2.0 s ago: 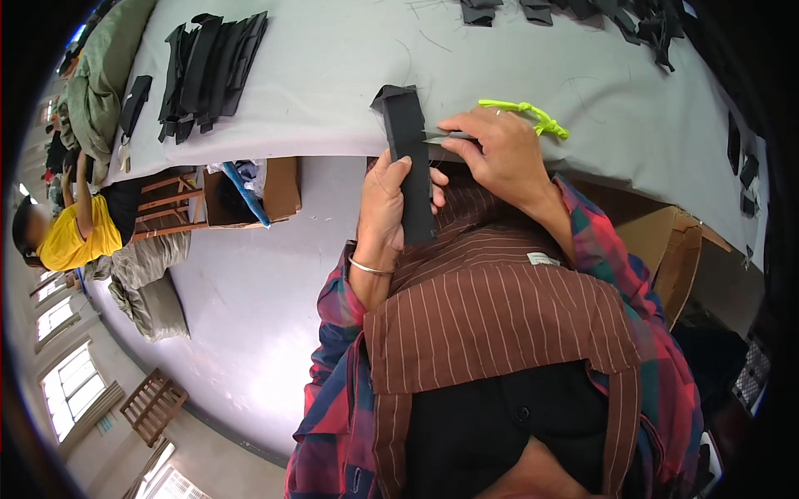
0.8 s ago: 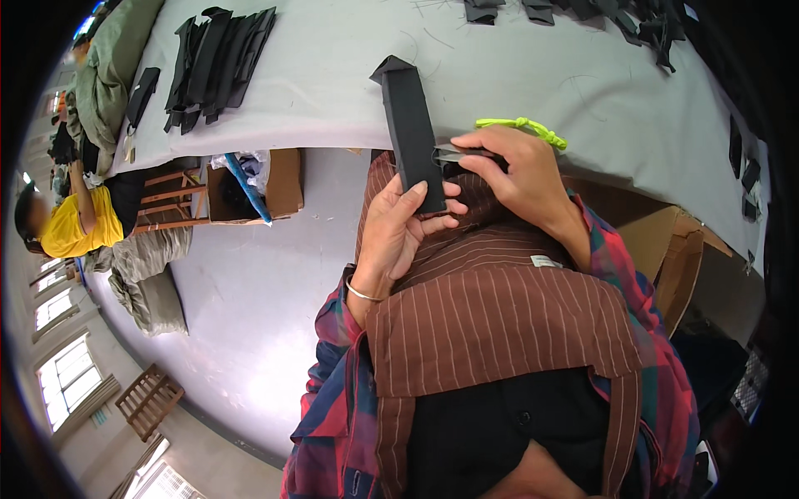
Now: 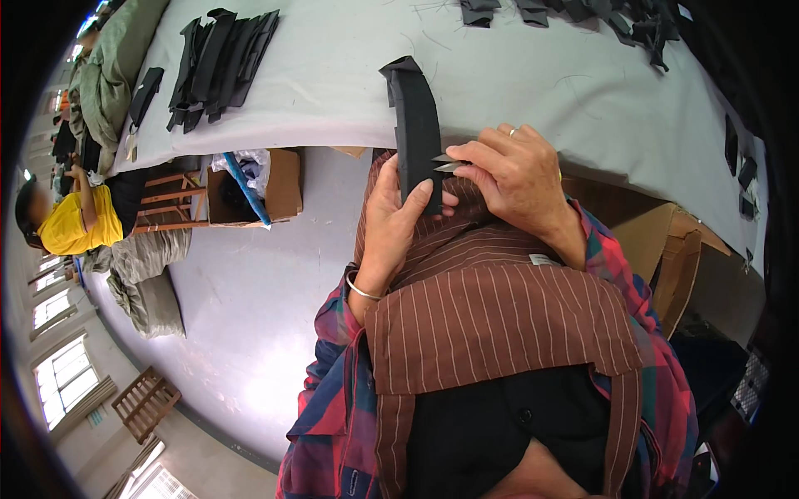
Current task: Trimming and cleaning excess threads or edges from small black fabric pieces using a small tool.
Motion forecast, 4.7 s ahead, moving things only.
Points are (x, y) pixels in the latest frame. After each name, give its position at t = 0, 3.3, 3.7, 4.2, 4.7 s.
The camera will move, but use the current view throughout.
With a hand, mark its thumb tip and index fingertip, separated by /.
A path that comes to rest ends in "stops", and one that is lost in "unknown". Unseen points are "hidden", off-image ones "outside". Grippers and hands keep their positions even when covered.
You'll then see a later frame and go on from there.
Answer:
black fabric strip: (417, 133) (482, 87) (535, 48) (525, 32) (502, 19)
thread snips with neon green cord: (467, 166) (531, 113) (598, 103) (616, 80) (582, 88)
left hand: (428, 179)/(419, 155) (440, 77)/(439, 70) (485, 15)/(495, 7) (556, 83)/(542, 35) (508, 41)/(517, 17)
right hand: (463, 170)/(461, 155) (525, 109)/(536, 111) (575, 96)/(577, 104) (589, 67)/(585, 77) (557, 76)/(543, 77)

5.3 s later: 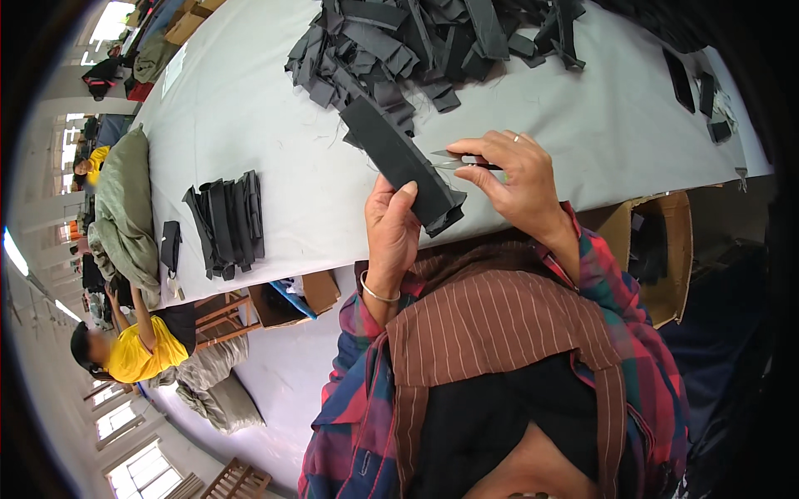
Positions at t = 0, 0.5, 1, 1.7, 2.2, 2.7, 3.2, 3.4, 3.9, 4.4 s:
black fabric strip: (399, 162) (408, 166) (408, 171) (397, 168) (405, 160) (407, 164) (420, 157) (423, 152) (430, 159) (410, 159)
thread snips with neon green cord: (468, 160) (473, 165) (466, 179) (462, 199) (471, 189) (470, 186) (464, 190) (464, 185) (476, 195) (433, 174)
left hand: (410, 184)/(413, 157) (415, 190)/(416, 158) (417, 202)/(420, 170) (403, 183)/(412, 162) (444, 208)/(423, 151) (452, 207)/(430, 163) (446, 203)/(439, 171) (447, 206)/(445, 175) (438, 190)/(443, 178) (420, 188)/(423, 176)
right hand: (458, 172)/(456, 149) (464, 175)/(461, 153) (461, 189)/(456, 169) (449, 216)/(442, 186) (458, 199)/(454, 189) (451, 196)/(451, 171) (456, 197)/(443, 175) (461, 189)/(451, 174) (454, 191)/(452, 188) (427, 176)/(420, 161)

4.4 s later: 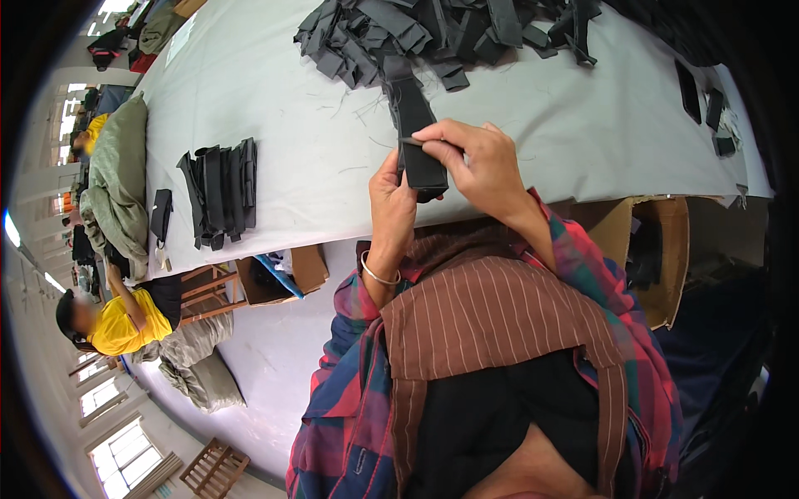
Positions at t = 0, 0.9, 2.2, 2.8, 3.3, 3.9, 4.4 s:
black fabric strip: (416, 131) (432, 156) (422, 178) (419, 168) (418, 169) (424, 165) (427, 164)
thread snips with neon green cord: (438, 146) (484, 107) (462, 158) (455, 165) (462, 154) (458, 162) (460, 163)
left hand: (424, 160)/(428, 149) (420, 180)/(420, 167) (420, 182)/(416, 174) (422, 187)/(417, 177) stops
right hand: (432, 148)/(427, 132) (457, 113)/(458, 127) (458, 173)/(457, 156) (453, 170)/(450, 159) (456, 162)/(459, 152) stops

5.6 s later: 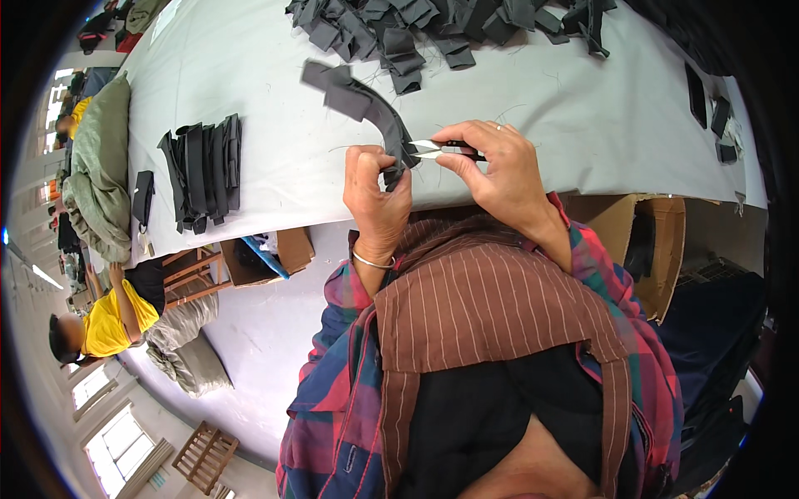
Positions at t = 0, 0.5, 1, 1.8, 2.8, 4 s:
black fabric strip: (381, 119) (401, 114) (409, 114) (392, 149) (414, 153) (410, 155)
thread snips with neon green cord: (447, 150) (448, 146) (448, 148) (443, 166) (459, 156) (480, 177)
left hand: (400, 169)/(387, 164) (402, 170)/(395, 163) (406, 175)/(407, 172) (412, 170)/(409, 146) (419, 162)/(431, 155) (426, 169)/(426, 159)
right hand: (440, 158)/(445, 142) (442, 158)/(441, 140) (442, 151)/(447, 139) (440, 182)/(433, 151) (439, 165)/(440, 159) (476, 186)/(479, 174)

